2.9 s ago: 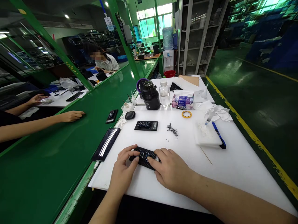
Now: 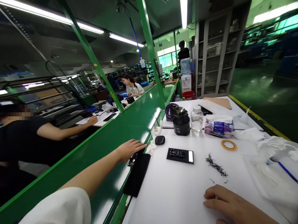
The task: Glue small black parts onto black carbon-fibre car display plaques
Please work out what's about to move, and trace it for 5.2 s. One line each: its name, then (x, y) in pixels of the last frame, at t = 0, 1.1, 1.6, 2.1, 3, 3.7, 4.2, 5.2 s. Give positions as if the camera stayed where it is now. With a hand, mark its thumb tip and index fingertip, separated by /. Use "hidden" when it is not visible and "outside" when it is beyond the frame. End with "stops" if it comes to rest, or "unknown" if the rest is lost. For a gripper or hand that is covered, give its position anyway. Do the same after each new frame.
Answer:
black carbon-fibre car plaque: (134, 157) hidden hidden hidden (291, 183) (288, 183) (287, 183) (275, 190)
clear glue syringe: (273, 156) (273, 156) (273, 150) (274, 143) outside outside outside (288, 149)
right hand: (219, 217)/(203, 210) outside (267, 146)/(259, 144) (279, 141)/(270, 138) outside outside outside outside/(291, 145)

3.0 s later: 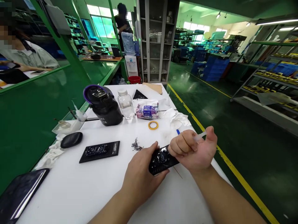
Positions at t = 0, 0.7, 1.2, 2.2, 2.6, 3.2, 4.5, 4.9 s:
black carbon-fibre car plaque: (165, 159) (164, 159) (164, 159) (159, 166) (131, 183) (130, 185) (123, 182) (123, 182)
clear glue syringe: (197, 138) (194, 139) (194, 140) (178, 126) (173, 127) stops
left hand: (162, 168)/(159, 143) (163, 168)/(159, 145) (163, 168)/(160, 146) (153, 173)/(153, 147) (122, 192)/(131, 163) (132, 165)/(134, 167) (135, 159)/(140, 161) (136, 159)/(138, 161)
right hand: (211, 124)/(197, 147) (204, 127)/(194, 150) (203, 127)/(194, 150) (182, 116)/(179, 123) (173, 124)/(177, 116) (145, 196)/(142, 171) (142, 158)/(145, 167) (145, 159)/(144, 162)

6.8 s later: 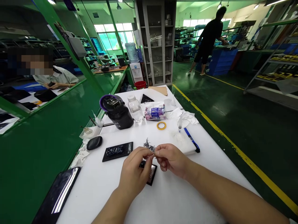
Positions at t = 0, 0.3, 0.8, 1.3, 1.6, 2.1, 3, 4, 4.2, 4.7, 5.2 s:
black carbon-fibre car plaque: (145, 171) (145, 171) (139, 173) (120, 209) (120, 211) (120, 213) (122, 210) stops
tiny black plastic part: (154, 154) (154, 154) (122, 142) (117, 204) (122, 206) (122, 205) hidden hidden hidden hidden hidden
left hand: (150, 156)/(153, 157) (149, 155)/(153, 157) (121, 144)/(122, 145) (114, 207)/(116, 205) (118, 209)/(122, 206) (119, 209)/(121, 207) (117, 202)/(110, 188) (117, 200)/(110, 186) (119, 201)/(110, 186) (120, 200)/(112, 182) (118, 200)/(112, 183)
right hand: (155, 155)/(157, 156) (156, 156)/(158, 157) (149, 175)/(149, 161) (138, 216)/(129, 197) outside/(131, 203) (139, 222)/(126, 207) (140, 221)/(125, 206) (141, 219)/(126, 205) (142, 219)/(126, 206) stops

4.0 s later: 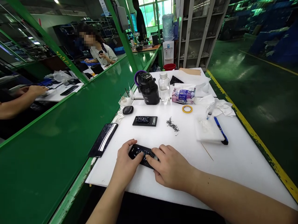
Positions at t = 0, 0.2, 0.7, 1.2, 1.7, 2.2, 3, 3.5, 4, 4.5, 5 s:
black carbon-fibre car plaque: (143, 156) (143, 156) (143, 156) (144, 157) (145, 158) (145, 157) (145, 160) (48, 197) outside stops
left hand: (140, 151)/(136, 141) (141, 153)/(136, 141) (142, 152)/(137, 139) (141, 152)/(138, 140) (143, 152)/(138, 140) (143, 151)/(138, 141) (140, 158)/(139, 138) unknown
right hand: (156, 170)/(146, 157) (156, 170)/(146, 158) (157, 170)/(146, 158) (156, 170)/(147, 159) (155, 170)/(147, 157) (155, 171)/(148, 158) (156, 173)/(150, 160) (160, 164)/(153, 159) (162, 162)/(155, 163) (164, 163)/(157, 163) (163, 161)/(157, 161)

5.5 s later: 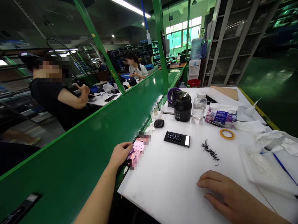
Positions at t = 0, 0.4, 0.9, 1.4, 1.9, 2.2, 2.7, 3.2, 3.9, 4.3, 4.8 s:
left hand: (133, 144)/(134, 146) (134, 144)/(134, 147) (131, 145)/(134, 146) (132, 147)/(134, 145) (133, 153)/(133, 144) (131, 156)/(131, 145) (131, 159)/(132, 146) (131, 153)/(133, 146) (140, 144)/(138, 142) (141, 142)/(139, 139) (142, 140)/(140, 137)

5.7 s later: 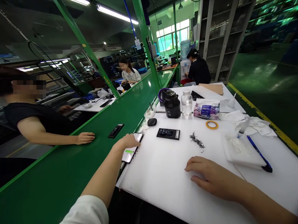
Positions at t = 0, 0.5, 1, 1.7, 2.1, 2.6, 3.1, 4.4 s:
left hand: (137, 141)/(134, 138) (129, 156)/(127, 145) (127, 153)/(127, 145) (125, 149)/(128, 146) (125, 148)/(128, 146) (127, 147)/(128, 147) (127, 144)/(129, 148) (130, 151)/(128, 147)

